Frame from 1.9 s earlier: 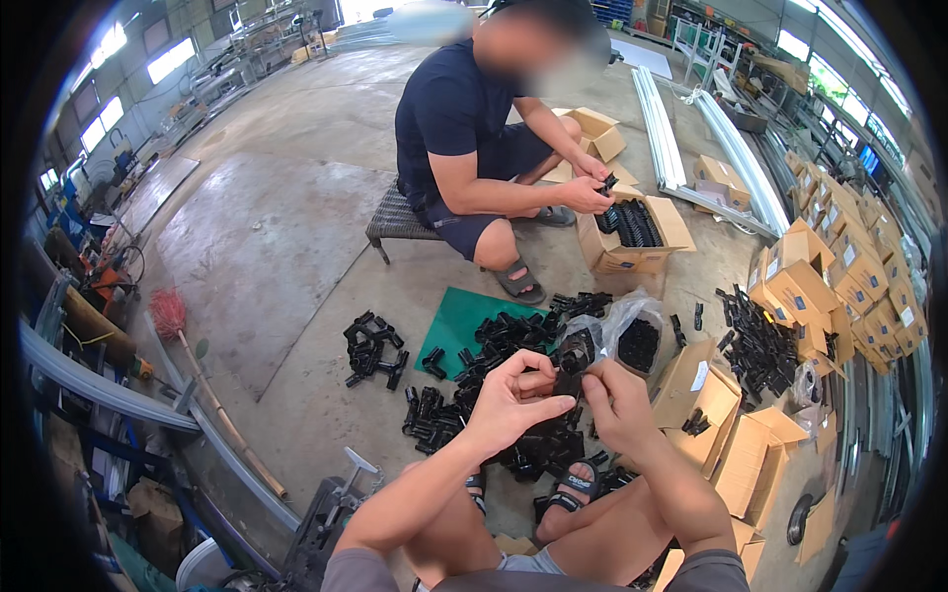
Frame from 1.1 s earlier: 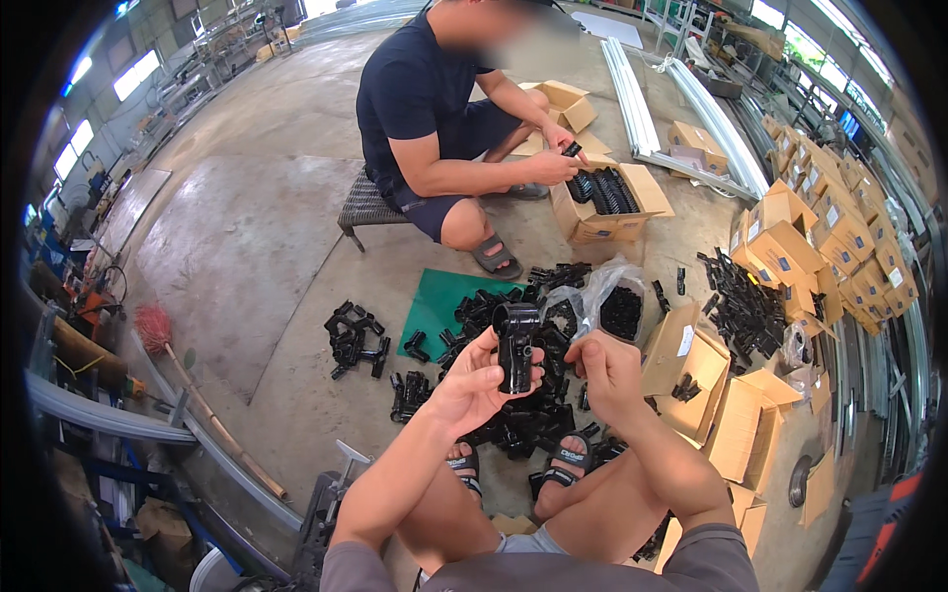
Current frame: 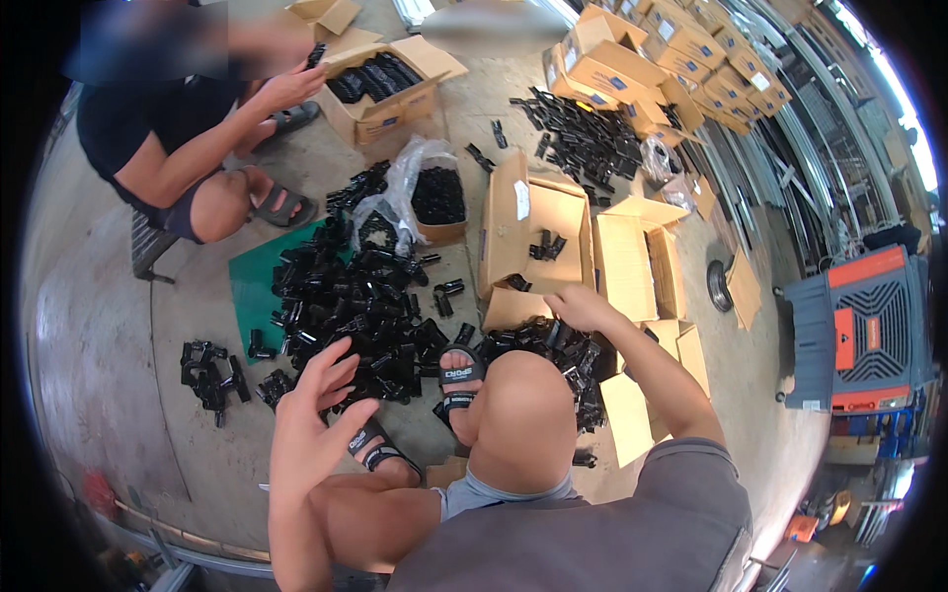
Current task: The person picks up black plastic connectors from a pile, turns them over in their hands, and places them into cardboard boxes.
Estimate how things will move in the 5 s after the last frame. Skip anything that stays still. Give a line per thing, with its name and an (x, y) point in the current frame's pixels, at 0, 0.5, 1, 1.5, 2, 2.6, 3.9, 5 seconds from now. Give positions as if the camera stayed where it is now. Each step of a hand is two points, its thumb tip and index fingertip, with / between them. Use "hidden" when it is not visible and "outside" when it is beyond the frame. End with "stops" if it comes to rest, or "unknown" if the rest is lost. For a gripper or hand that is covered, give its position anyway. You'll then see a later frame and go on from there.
black two-piece pipe connector: (551, 246) (551, 246) (547, 258) (556, 265) (361, 333) (304, 339) (331, 332) (335, 336)
left hand: (378, 406)/(346, 338) (351, 396)/(341, 350) (347, 389)/(336, 347) (370, 393)/(357, 345) (397, 355)/(336, 291) (278, 338)/(275, 305) (351, 352)/(325, 298) (364, 366)/(330, 301)
right hand: (547, 298)/(558, 308) (562, 263)/(572, 266) (539, 252)/(568, 246) (563, 258)/(558, 248) (387, 300)/(368, 275) (325, 328)/(328, 326) (340, 332)/(336, 303) (345, 339)/(335, 301)

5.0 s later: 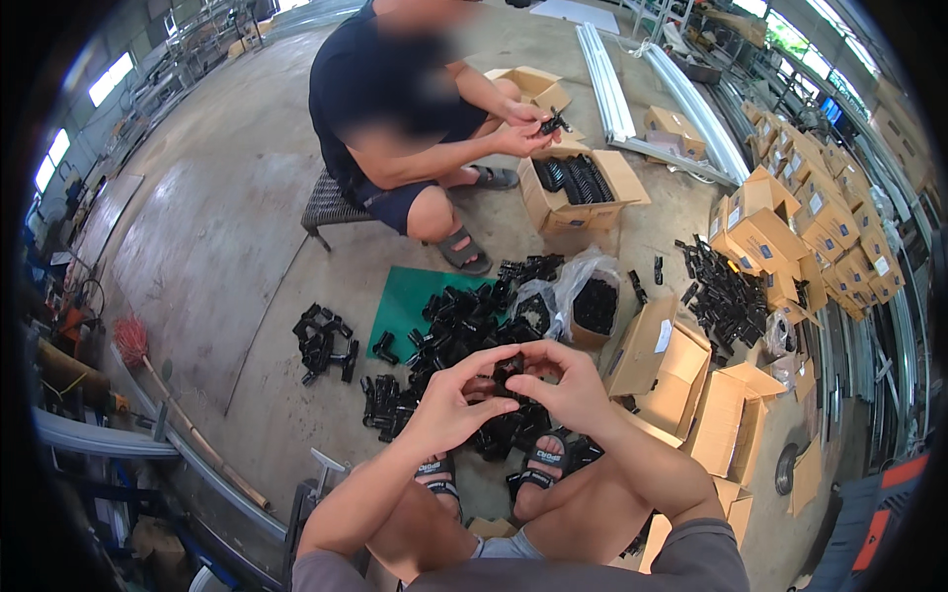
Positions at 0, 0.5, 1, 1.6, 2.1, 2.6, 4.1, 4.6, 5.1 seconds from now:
black two-piece pipe connector: (508, 374) (509, 385) (512, 385) (501, 385) (509, 392) (497, 405) (494, 371) (491, 387) (485, 388)
left hand: (511, 407)/(511, 348) (514, 418)/(506, 356) (513, 424)/(506, 357) (509, 416)/(498, 355) (517, 431)/(506, 349) (501, 435)/(504, 376) (492, 405)/(492, 339) (493, 415)/(489, 354) (487, 415)/(481, 359)
right hand: (510, 380)/(513, 350) (514, 396)/(512, 357) (516, 400)/(514, 360) (509, 387)/(507, 351) (515, 383)/(510, 367) (560, 324)/(551, 317) (520, 361)/(515, 349) (497, 393)/(491, 390) (500, 393)/(488, 391)

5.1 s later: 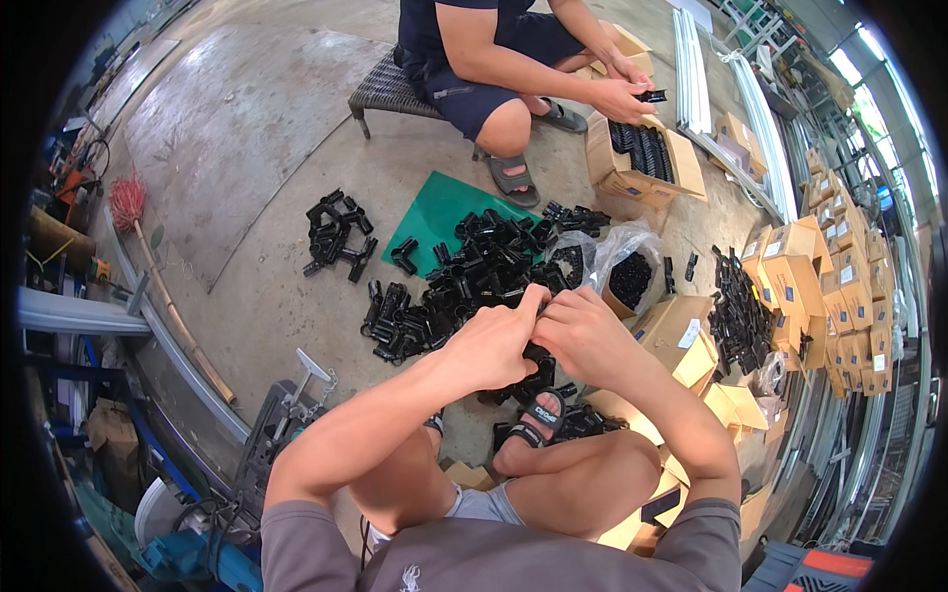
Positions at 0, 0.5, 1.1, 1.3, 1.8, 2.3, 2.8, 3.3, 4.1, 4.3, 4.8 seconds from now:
black two-piece pipe connector: (536, 333) (532, 328) (514, 301) (502, 304) (497, 315) (502, 268) (547, 272) (559, 292) (563, 295) (566, 298) (569, 310)
left hand: (528, 362)/(541, 300) (525, 351)/(521, 304) (508, 329)/(491, 304) (505, 330)/(487, 306) (503, 336)/(485, 311) (505, 295)/(483, 268) (547, 307)/(525, 274) (561, 329)/(534, 291) (562, 332)/(539, 292) (565, 336)/(542, 296) (566, 346)/(544, 307)
right hand: (550, 344)/(538, 337) (563, 313)/(561, 305) (586, 288)/(587, 290) (577, 284)/(578, 285) (565, 279)/(564, 281) (571, 253)/(570, 248) (571, 292)/(564, 275) (582, 310)/(578, 294) (587, 314)/(590, 295) (590, 314)/(590, 303) (588, 332)/(590, 326)

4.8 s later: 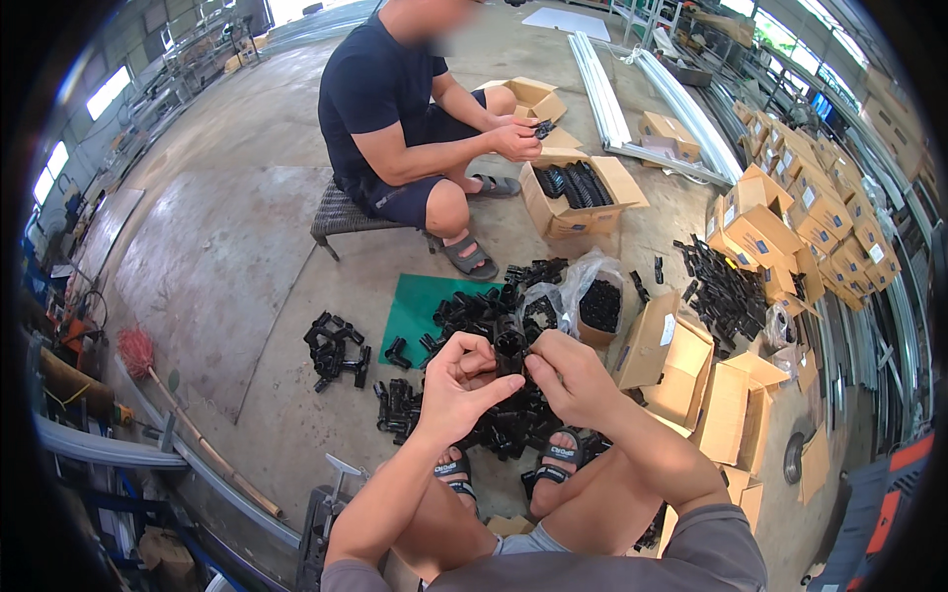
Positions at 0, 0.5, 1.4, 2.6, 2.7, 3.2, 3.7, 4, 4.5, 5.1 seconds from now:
black two-piece pipe connector: (508, 351) (506, 351) (493, 363) hidden hidden hidden hidden hidden hidden hidden
black connector half: hidden hidden hidden (659, 379) (659, 379) (667, 380) (675, 380) (622, 385) (570, 393) (533, 387)
left hand: (516, 379)/(488, 355) (515, 380)/(489, 357) (490, 388)/(493, 344) (519, 437)/(525, 394) (520, 435)/(527, 394) (509, 423)/(515, 390) (526, 425)/(533, 398) (575, 382)/(577, 393) (572, 395)/(561, 372) (545, 398)/(532, 348)
right hand: (529, 362)/(530, 357) (530, 362)/(531, 348) (557, 340)/(552, 358) (647, 409)/(653, 415) (646, 395)/(654, 397) (641, 389)/(645, 381) (664, 385)/(671, 386) (624, 397)/(625, 370) (623, 381)/(628, 366) (687, 369)/(690, 378)

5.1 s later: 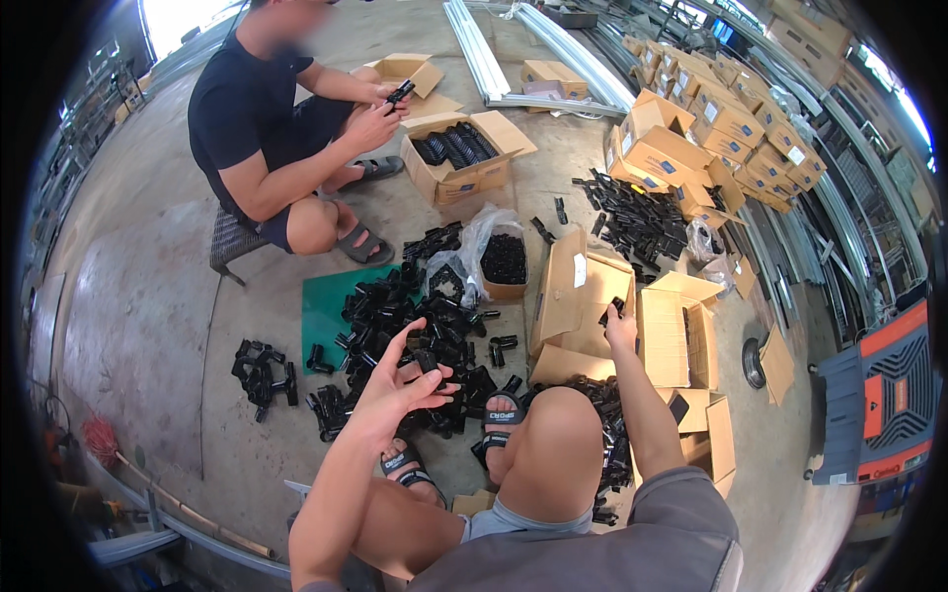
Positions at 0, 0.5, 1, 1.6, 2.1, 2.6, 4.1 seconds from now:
black connector half: (428, 364) (432, 353) (373, 344) (402, 346) (407, 337) (415, 343) (424, 361)
black connector half: (612, 311) (546, 296) (400, 334) (441, 299) (419, 330) (425, 336) (433, 359)
left hand: (442, 373)/(421, 324) (454, 364)/(422, 314) (402, 344)/(355, 296) (423, 360)/(387, 307) (434, 368)/(400, 310) (436, 375)/(405, 315) (439, 393)/(419, 331)
right hand: (608, 303)/(616, 311) (539, 291)/(534, 286) (402, 338)/(405, 327) (449, 283)/(428, 280) (422, 323)/(416, 303) (420, 326)/(416, 307) (417, 345)/(411, 338)

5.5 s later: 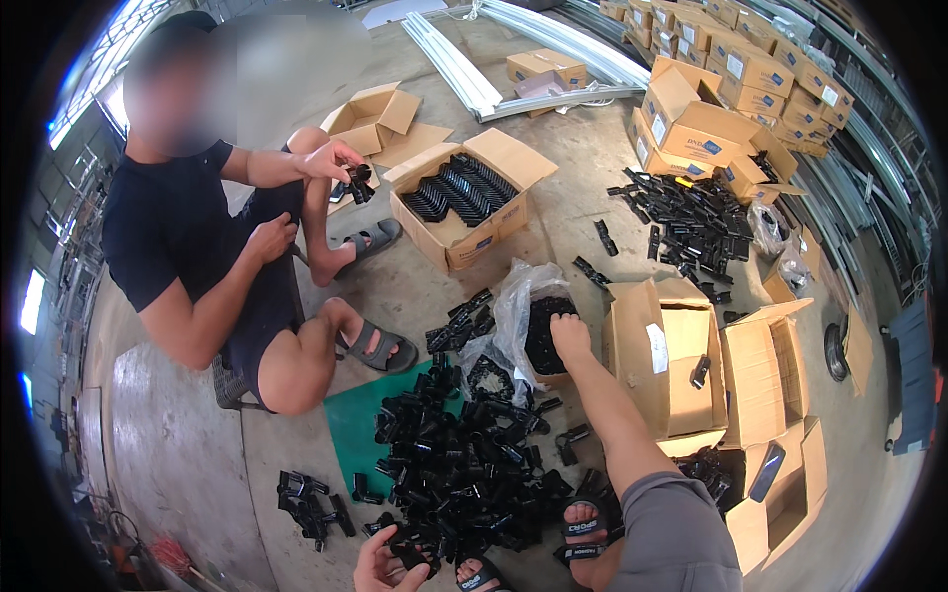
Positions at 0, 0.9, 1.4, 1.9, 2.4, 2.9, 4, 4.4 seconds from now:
black connector half: (410, 551) (435, 559) (459, 586) (456, 580) (422, 567) (383, 569) hidden hidden
black connector half: (419, 549) (440, 553) (461, 581) (458, 575) (426, 560) (385, 563) hidden hidden
left hand: (428, 571)/(394, 528) (459, 580)/(400, 534) (482, 591)/(432, 560) (483, 588)/(433, 564) (446, 578)/(409, 571) (401, 569)/(378, 559) (421, 563)/(395, 558) (421, 562)/(396, 555)
right hand: (558, 326)/(557, 320) (452, 572)/(437, 558) (464, 587)/(452, 585) (483, 581)/(468, 580) (451, 544)/(445, 538) (509, 353)/(514, 347) (493, 363)/(493, 357) (502, 363)/(503, 360)

